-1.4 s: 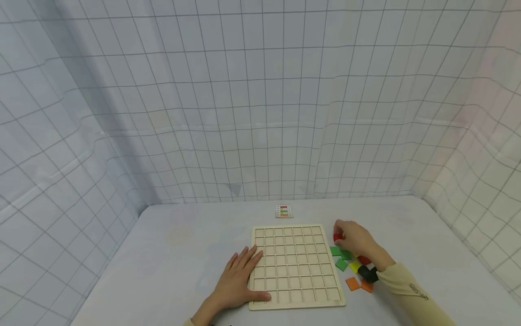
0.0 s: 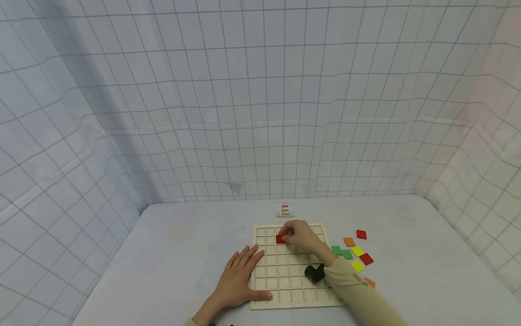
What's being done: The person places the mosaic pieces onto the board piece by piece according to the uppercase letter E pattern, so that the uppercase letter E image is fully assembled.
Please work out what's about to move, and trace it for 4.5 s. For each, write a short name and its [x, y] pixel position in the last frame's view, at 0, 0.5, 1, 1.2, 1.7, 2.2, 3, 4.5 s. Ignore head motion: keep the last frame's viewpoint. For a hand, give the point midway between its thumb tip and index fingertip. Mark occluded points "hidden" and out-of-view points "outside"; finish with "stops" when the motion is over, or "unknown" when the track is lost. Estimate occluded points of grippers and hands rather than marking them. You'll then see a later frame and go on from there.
red mosaic tile: [361, 235] [361, 235] [361, 235] [361, 235] [361, 234] [361, 233] [360, 237] [299, 240]
right hand: [273, 237] [276, 237] [278, 241] [287, 243] [334, 235] [353, 235] [352, 239] [293, 239]

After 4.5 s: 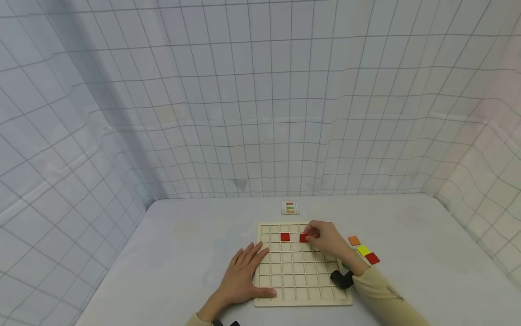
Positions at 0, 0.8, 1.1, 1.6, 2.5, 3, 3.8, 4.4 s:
red mosaic tile: [372, 258] [372, 258] [372, 258] [372, 258] [372, 258] [373, 257] [377, 254] [340, 235]
right hand: [297, 237] [290, 235] [291, 235] [294, 239] [352, 252] [366, 258] [368, 255] [330, 237]

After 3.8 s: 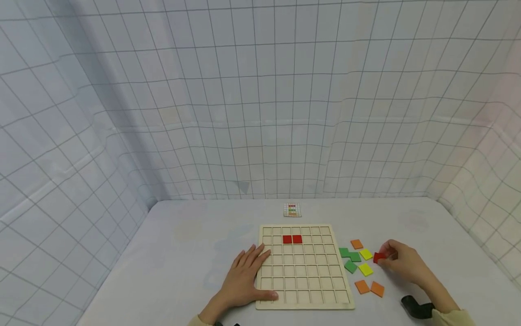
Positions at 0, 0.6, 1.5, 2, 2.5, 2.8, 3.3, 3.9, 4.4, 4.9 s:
red mosaic tile: [379, 257] [342, 237] [308, 238] stops
yellow mosaic tile: [366, 254] [366, 254] [366, 254] [366, 254] [365, 253] [364, 252] [364, 251] [370, 250] [366, 250] [343, 246]
right hand: [371, 258] [332, 239] [301, 238] [302, 238] [308, 244] [329, 243] [355, 251] [363, 252] [360, 251] [334, 246]

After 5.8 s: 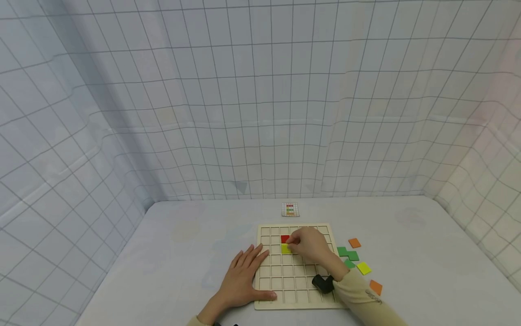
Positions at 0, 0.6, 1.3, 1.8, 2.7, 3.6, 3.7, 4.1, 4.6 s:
green mosaic tile: [342, 251] [342, 251] [343, 251] [344, 252] [341, 244] [288, 261] stops
right hand: [279, 246] [280, 247] [308, 253] [333, 254] [330, 246] [281, 259] stops

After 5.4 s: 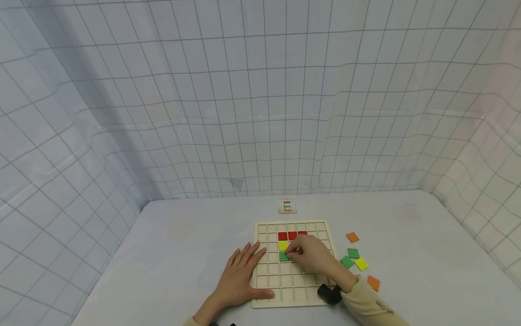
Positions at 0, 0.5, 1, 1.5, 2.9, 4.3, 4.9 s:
green mosaic tile: [347, 262] [347, 262] [346, 262] [347, 258] [341, 244] [295, 256] [295, 256]
right hand: [279, 254] [315, 250] [335, 264] [336, 260] [327, 248] [290, 256] [295, 259]

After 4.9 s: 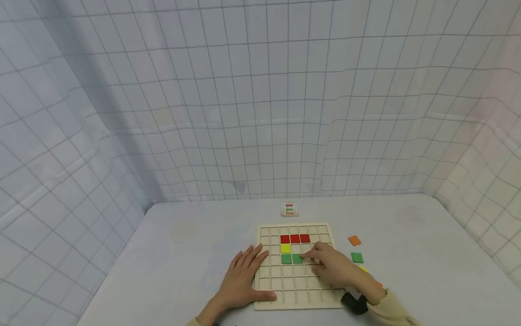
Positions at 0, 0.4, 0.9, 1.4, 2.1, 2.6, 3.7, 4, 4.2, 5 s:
green mosaic tile: [357, 257] [356, 256] [355, 256] [355, 255] [353, 255] [321, 251] [308, 258] stops
right hand: [297, 261] [327, 251] [347, 260] [345, 257] [343, 257] [313, 253] [304, 260] [313, 261] [329, 258] [351, 263]

